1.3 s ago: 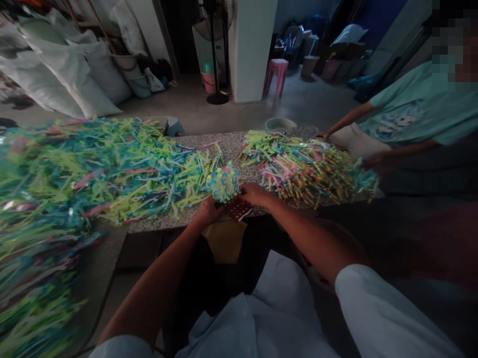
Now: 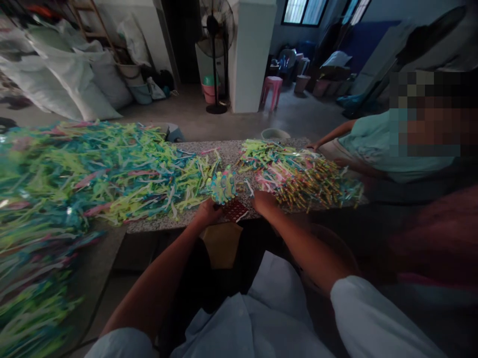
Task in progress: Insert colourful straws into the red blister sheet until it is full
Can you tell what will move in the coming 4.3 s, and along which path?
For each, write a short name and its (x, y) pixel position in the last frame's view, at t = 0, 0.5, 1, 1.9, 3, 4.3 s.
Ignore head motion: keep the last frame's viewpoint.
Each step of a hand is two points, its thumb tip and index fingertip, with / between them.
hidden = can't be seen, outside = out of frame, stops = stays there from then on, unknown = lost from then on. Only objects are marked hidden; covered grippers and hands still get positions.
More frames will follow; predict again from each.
pink straw: (262, 183) (253, 180) (262, 181) (261, 180) (232, 189) hidden
right hand: (254, 200)/(256, 198) (255, 196)/(257, 197) (262, 190)/(264, 193) (263, 193)/(263, 198) (229, 210)/(229, 206) (250, 200)/(253, 206)

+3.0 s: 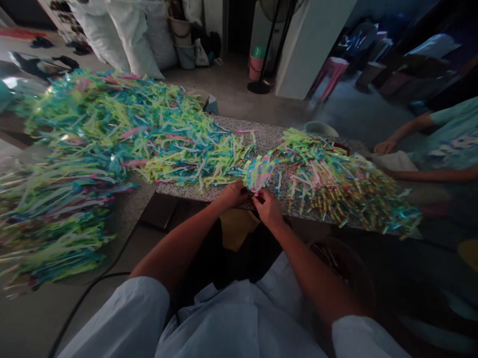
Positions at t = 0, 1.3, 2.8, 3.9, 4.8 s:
blue straw: (279, 181) (281, 179) (273, 189) (265, 177) (263, 177)
right hand: (254, 197)/(254, 193) (277, 193)/(280, 200) (259, 198)/(255, 196) (257, 194)/(257, 198) (255, 196)/(256, 197)

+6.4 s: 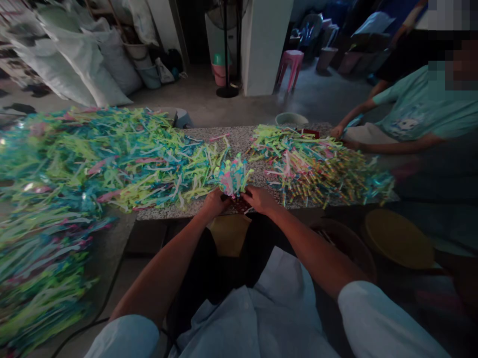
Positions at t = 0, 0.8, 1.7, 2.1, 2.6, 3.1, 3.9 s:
blue straw: hidden hidden hidden hidden (270, 189) (261, 174) (244, 179)
right hand: (242, 194)/(244, 195) (243, 195)/(245, 197) (242, 196)/(243, 194) (279, 195)/(286, 199) (266, 193)/(270, 199) (249, 191)/(251, 194) (244, 195)/(246, 194)

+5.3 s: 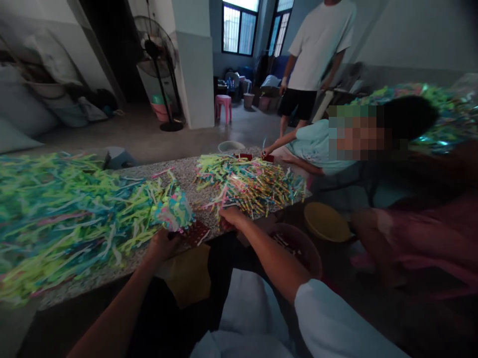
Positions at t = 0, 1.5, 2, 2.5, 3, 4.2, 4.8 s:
red blister sheet holding straws: (193, 234) (220, 174) (219, 175) (218, 178) (215, 182) (194, 233) (189, 241)
pink straw: (223, 199) (222, 200) (223, 201) (224, 199) (223, 199) (222, 205) (212, 215)
left hand: (178, 235)/(174, 237) (212, 179)/(211, 178) (211, 181)/(210, 180) (209, 183)/(208, 182) (205, 190)/(204, 189) (181, 243)/(180, 235) (175, 245)/(177, 238)
right hand: (215, 214)/(220, 221) (217, 216)/(219, 222) (218, 216)/(219, 221) (218, 216)/(219, 221) (219, 216)/(220, 221) (209, 223)/(210, 230) (197, 231)/(204, 234)

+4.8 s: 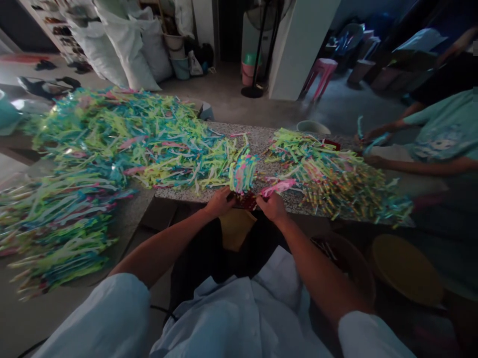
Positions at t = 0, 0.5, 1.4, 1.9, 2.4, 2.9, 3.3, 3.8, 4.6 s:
red blister sheet holding straws: (245, 201) (247, 200) (245, 199) (246, 199) (245, 195) (268, 162) (280, 158) (278, 158) (275, 162)
pink straw: (276, 188) (270, 178) (253, 174) hidden hidden hidden hidden hidden hidden
left hand: (234, 198)/(237, 193) (233, 197)/(237, 189) (234, 197)/(236, 190) (234, 197)/(235, 191) (234, 192)/(234, 189) (255, 166)/(253, 168) (266, 161)/(264, 162) (263, 162)/(262, 163) (261, 165)/(260, 167)
right hand: (258, 196)/(262, 202) (256, 188)/(258, 189) (253, 190)/(252, 188) (258, 189)/(256, 187) (276, 196)/(281, 202) stops

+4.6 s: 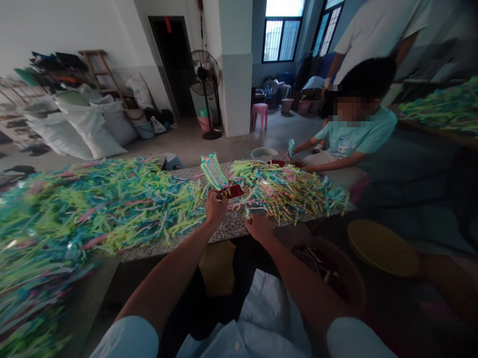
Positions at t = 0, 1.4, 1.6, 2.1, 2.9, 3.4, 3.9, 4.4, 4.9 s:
red blister sheet holding straws: (232, 192) (228, 211) (225, 224) (225, 226) (220, 232) (219, 234) (224, 227) stops
light green straw: (247, 211) (248, 212) (247, 209) (245, 203) (227, 215) (218, 213) hidden hidden hidden
left hand: (222, 198)/(221, 200) (217, 217)/(216, 218) (212, 227)/(212, 228) (213, 231)/(214, 224) (214, 230)/(216, 225) (213, 230)/(214, 225) stops
right hand: (248, 220)/(252, 222) (248, 219)/(252, 223) (249, 215)/(252, 222) (245, 216)/(249, 222) (222, 230)/(225, 226) (220, 232)/(221, 227) (262, 214)/(261, 212) (236, 205)/(242, 214) (232, 212)/(233, 216)

